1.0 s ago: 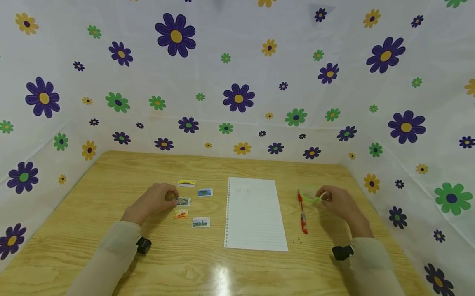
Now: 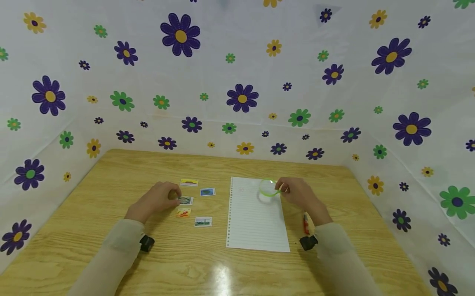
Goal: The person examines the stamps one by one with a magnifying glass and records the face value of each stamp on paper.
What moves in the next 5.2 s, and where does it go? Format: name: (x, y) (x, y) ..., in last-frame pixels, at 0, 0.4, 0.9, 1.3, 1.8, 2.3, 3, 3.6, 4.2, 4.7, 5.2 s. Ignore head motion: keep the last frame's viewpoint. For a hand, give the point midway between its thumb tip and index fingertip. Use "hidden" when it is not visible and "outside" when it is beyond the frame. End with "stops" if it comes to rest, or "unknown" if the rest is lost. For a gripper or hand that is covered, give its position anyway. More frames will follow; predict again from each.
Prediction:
green magnifying glass: (270, 189) (257, 189) (243, 191) (231, 193) (222, 195) (211, 195) (201, 199) (197, 199) (196, 199) (193, 201) (192, 202)
right hand: (279, 190) (267, 191) (253, 192) (243, 192) (233, 194) (224, 193) (214, 196) (210, 198) stops

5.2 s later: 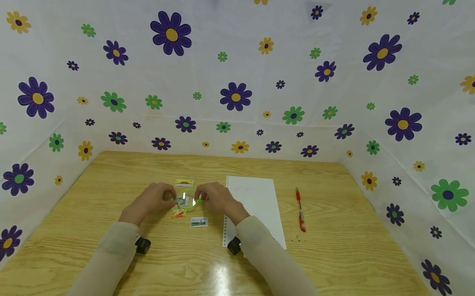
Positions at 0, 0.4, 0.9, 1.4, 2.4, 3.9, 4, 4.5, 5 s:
green magnifying glass: (187, 202) (186, 202) (198, 197) (233, 189) (287, 196) (321, 201) stops
right hand: (203, 198) (202, 198) (211, 194) (243, 191) (295, 195) (330, 205) (330, 205) (331, 206) (328, 197)

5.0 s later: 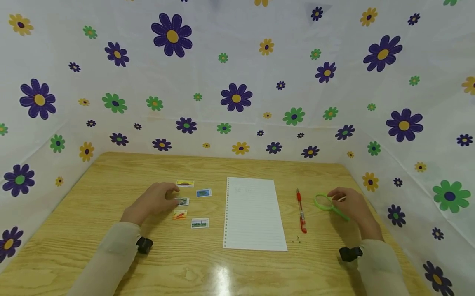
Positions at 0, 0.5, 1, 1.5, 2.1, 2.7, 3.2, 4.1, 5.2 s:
red pen: (301, 211) (301, 211) (301, 211) (300, 212) (298, 213) (290, 205) (288, 177) (283, 177) (276, 178)
left hand: (183, 196) (213, 199) (232, 210) stops
right hand: (329, 198) (306, 193) (298, 195) (298, 195) (297, 197) (296, 195) (289, 188) (269, 185) (262, 185)

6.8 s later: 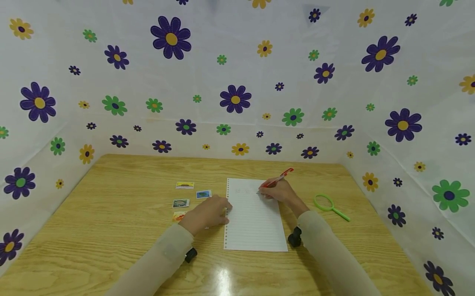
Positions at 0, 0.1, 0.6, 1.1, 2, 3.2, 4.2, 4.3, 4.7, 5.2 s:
red pen: (275, 181) (277, 180) (275, 179) (273, 180) (277, 179) (281, 178) (294, 204) (297, 205) (301, 211) (301, 214)
right hand: (261, 188) (262, 187) (260, 185) (260, 188) (263, 185) (266, 184) (289, 189) (291, 190) (296, 194) (296, 196)

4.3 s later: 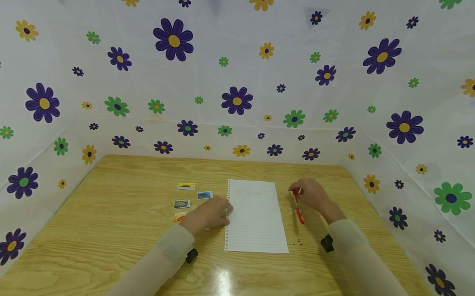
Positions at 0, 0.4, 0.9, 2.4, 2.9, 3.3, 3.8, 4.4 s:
red pen: (298, 206) (302, 213) (302, 215) (299, 216) stops
left hand: (233, 215) (233, 215) (233, 215) (232, 212) (219, 203) (208, 198) (205, 197) (203, 194)
right hand: (292, 192) (297, 195) (297, 197) (296, 195) (303, 194) (316, 197) (324, 200) (329, 203)

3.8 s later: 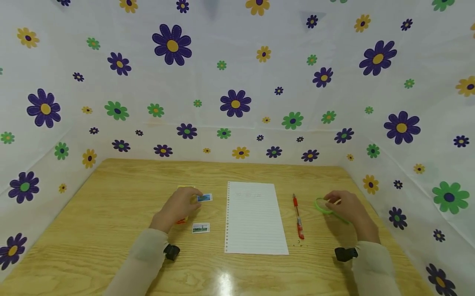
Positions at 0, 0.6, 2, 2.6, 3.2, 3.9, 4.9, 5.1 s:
green magnifying glass: (325, 206) (325, 206) (323, 207) (320, 207) (302, 198) (263, 194) (225, 199) (220, 199)
right hand: (323, 201) (329, 204) (331, 211) (327, 210) (310, 199) (273, 193) (236, 196) (233, 196)

